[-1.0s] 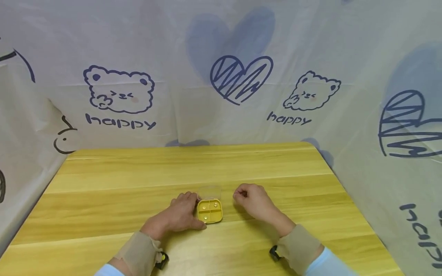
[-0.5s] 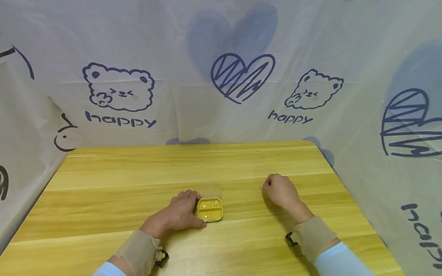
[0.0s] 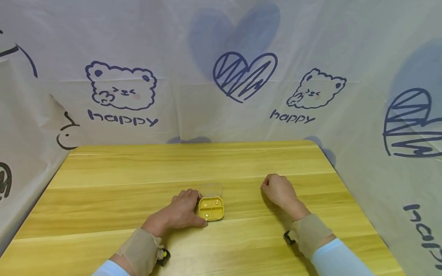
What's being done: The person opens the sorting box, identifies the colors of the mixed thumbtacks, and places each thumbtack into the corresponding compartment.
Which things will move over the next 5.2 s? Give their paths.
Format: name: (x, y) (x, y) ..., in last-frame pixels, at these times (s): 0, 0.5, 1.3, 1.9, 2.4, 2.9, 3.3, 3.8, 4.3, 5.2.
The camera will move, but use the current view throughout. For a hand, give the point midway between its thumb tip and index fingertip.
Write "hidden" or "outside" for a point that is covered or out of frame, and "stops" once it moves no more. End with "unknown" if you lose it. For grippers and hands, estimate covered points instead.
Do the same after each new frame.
purple thumbtack: hidden hidden hidden (251, 178) (248, 180) (244, 181) (244, 180) (244, 181) (240, 184) (227, 201)
right hand: (260, 184) (260, 184) (258, 182) (249, 177) (246, 178) (243, 179) (243, 179) (243, 180) (239, 182) (224, 201)

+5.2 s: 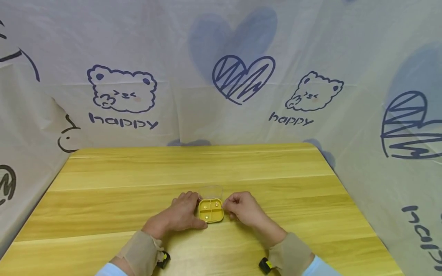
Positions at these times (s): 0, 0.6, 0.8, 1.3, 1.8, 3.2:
purple thumbtack: (227, 202) (219, 213) (219, 213) (219, 213) (219, 213) hidden
right hand: (223, 202) (222, 204) (225, 195) (222, 184) (219, 195) (215, 202)

